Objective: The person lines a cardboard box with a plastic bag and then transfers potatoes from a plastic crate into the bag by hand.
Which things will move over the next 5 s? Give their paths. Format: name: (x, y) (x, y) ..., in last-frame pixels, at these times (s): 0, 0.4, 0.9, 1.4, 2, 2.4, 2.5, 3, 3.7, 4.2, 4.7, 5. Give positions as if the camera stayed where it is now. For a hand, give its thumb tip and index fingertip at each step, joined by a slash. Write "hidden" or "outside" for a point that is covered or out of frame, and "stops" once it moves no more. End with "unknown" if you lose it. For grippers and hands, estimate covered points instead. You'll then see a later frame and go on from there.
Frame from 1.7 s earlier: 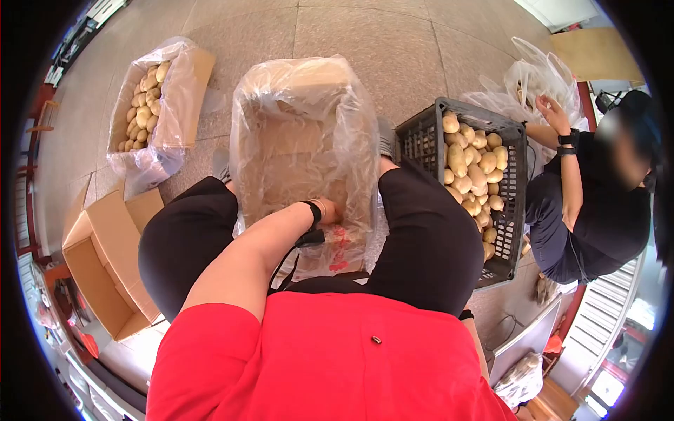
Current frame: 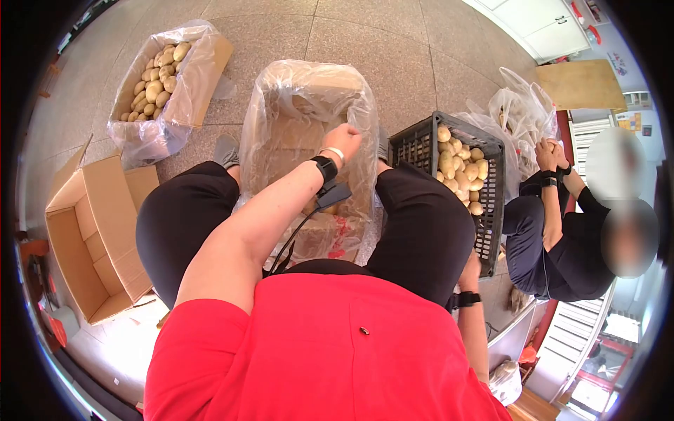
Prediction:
oval yellow potato: hidden hidden hidden hidden hidden (487, 195) (479, 180) (317, 172) hidden hidden hidden hidden
oval tan potato: hidden hidden hidden hidden hidden hidden hidden hidden hidden hidden (483, 226) (476, 169)
left hand: (361, 136)/(356, 134) (462, 139)/(473, 159) (307, 171)/(303, 168) (281, 202)/(281, 190) (287, 193)/(285, 184) (443, 143)/(439, 147) (471, 153)/(468, 156) (323, 176)/(319, 178) (276, 214)/(275, 208) (294, 201)/(291, 196) (421, 146)/(419, 143) (474, 156)/(474, 144)

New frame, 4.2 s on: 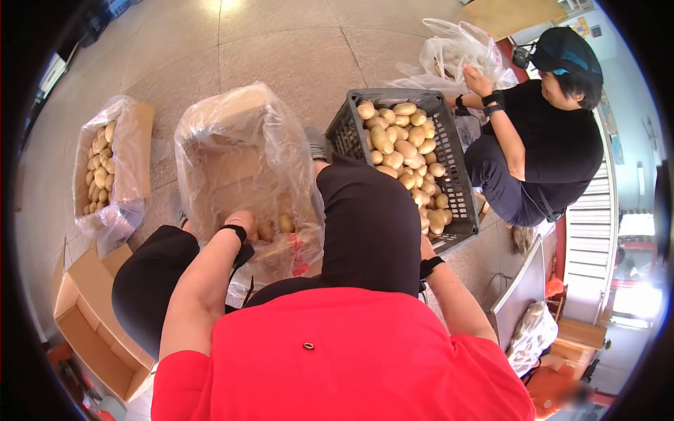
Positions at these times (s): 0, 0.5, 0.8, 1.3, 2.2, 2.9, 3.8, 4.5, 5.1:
oval tan potato: hidden (431, 193) (368, 144) hidden hidden hidden hidden hidden hidden
oval yellow potato: hidden hidden hidden hidden (419, 226) (333, 166) hidden hidden hidden
left hand: (250, 231)/(248, 227) (317, 141)/(322, 136) (353, 132)/(362, 116) (269, 213)/(265, 207) (254, 235)/(251, 228) (303, 113)/(332, 128) (255, 238)/(258, 231) (266, 243)/(267, 230) (300, 165)/(300, 156)
right hand: (401, 238)/(402, 237) (426, 198)/(440, 188) (362, 157)/(378, 131) (417, 212)/(427, 200) (414, 229)/(421, 216) (335, 186)/(332, 145) (409, 238)/(412, 229) (403, 236)/(404, 228) (435, 195)/(442, 186)

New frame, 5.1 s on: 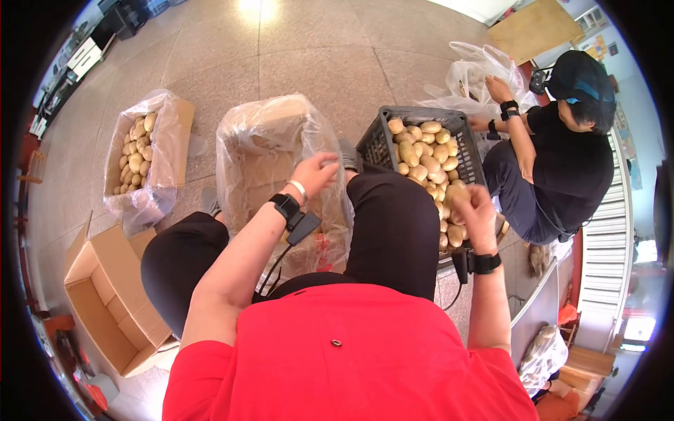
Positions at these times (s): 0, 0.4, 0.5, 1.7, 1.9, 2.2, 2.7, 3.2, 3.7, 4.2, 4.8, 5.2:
oval tan potato: (457, 198) (350, 161) (336, 164) hidden hidden hidden hidden hidden hidden hidden hidden hidden
oval yellow potato: hidden hidden hidden hidden hidden (432, 224) (469, 222) (373, 140) hidden hidden hidden hidden
left hand: (336, 167)/(336, 160) (366, 156)/(368, 147) (352, 163)/(351, 156) (300, 238)/(305, 226) (303, 236)/(306, 220) (296, 210)/(298, 200) (380, 157)/(380, 138) (386, 153)/(383, 130) (295, 223)/(286, 215) (290, 228)/(287, 215) (299, 216)/(298, 208) (314, 201)/(312, 192)
right hand: (455, 201)/(461, 193) (398, 157)/(401, 148) (415, 156)/(419, 149) (425, 224)/(431, 226) (422, 225)/(427, 229) (430, 225)/(435, 231) (464, 229)/(463, 231) (452, 169)/(443, 161) (430, 252)/(440, 240) (434, 244)/(439, 239) (440, 235)/(446, 232) (446, 221)/(451, 214)

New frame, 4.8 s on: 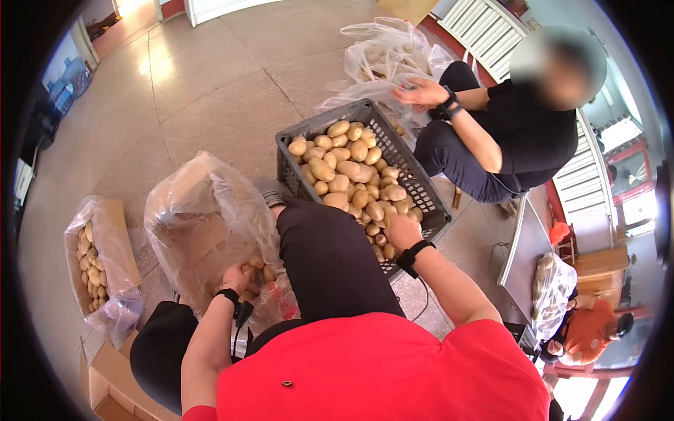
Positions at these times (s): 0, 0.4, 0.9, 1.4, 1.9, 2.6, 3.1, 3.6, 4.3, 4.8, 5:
oval tan potato: hidden hidden (378, 216) (278, 204) (252, 256) hidden hidden hidden hidden hidden hidden
large oblong potato: hidden hidden hidden hidden hidden hidden hidden (380, 237) (313, 184) (248, 258) hidden
left hand: (247, 272)/(243, 264) (251, 255)/(247, 246) (243, 230)/(241, 219) (259, 211)/(261, 187) (250, 252)/(245, 248) (258, 281)/(254, 274) (254, 280)/(248, 270) (249, 262)/(247, 252) (256, 200)/(259, 185) (254, 248)/(248, 243) (259, 294)/(250, 278)
right hand: (386, 235)/(392, 229) (387, 218)/(390, 208) (379, 224)/(385, 210) (276, 197)/(275, 186) (368, 203)/(376, 195) (397, 232)/(399, 221) (399, 237)/(399, 223) (393, 243)/(392, 230) (315, 188)/(316, 164) (335, 198)/(335, 188) (375, 232)/(380, 220)

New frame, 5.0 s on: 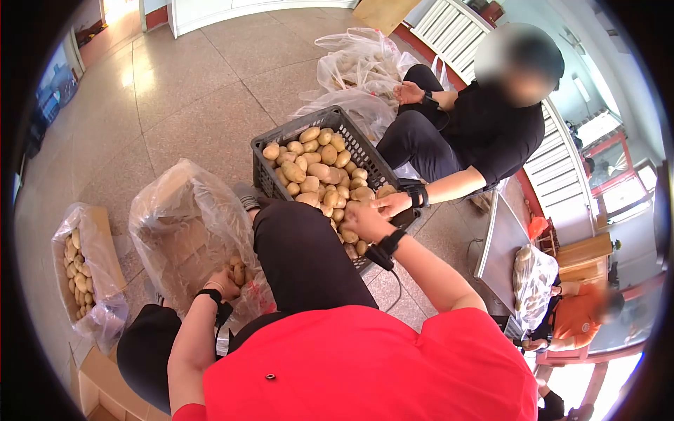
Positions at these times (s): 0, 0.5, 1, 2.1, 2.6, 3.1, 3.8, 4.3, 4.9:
oval yellow potato: hidden hidden hidden (345, 228) (286, 180) (214, 227) (220, 268) hidden hidden
left hand: (238, 292)/(230, 278) (232, 298)/(221, 283) (217, 302)/(210, 293) (216, 257)/(209, 250) (247, 200)/(239, 175) (215, 211)/(212, 205) (222, 264)/(215, 254) (212, 292)/(204, 281) (210, 288)/(206, 278)
right hand: (344, 226)/(348, 215) (353, 249)/(357, 233) (345, 236)/(349, 225) (343, 236)/(352, 238) (281, 183)/(287, 182) (352, 146)/(378, 121) (341, 210)/(347, 202) (340, 237)/(340, 236) (322, 253)/(326, 251)

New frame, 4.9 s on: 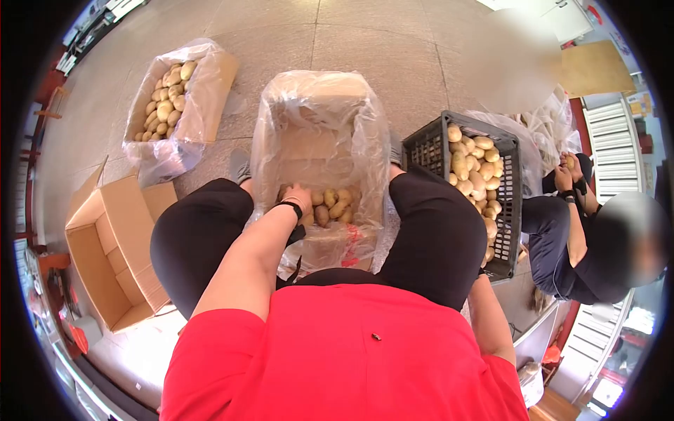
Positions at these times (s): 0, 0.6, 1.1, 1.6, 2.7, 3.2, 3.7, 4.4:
left hand: (305, 202)/(307, 191) (297, 209)/(295, 201) (300, 203)/(297, 196) (296, 192)/(294, 186) (444, 152)/(443, 138) (306, 206)/(298, 194) (301, 221)/(294, 203) (315, 197)/(309, 181)
right hand: (433, 250)/(434, 250) (430, 253)/(431, 253) (430, 261)/(431, 263) (430, 261)/(432, 263) (477, 168)/(469, 157) (462, 254)/(475, 243) (463, 262)/(468, 255) (493, 239)/(486, 245)

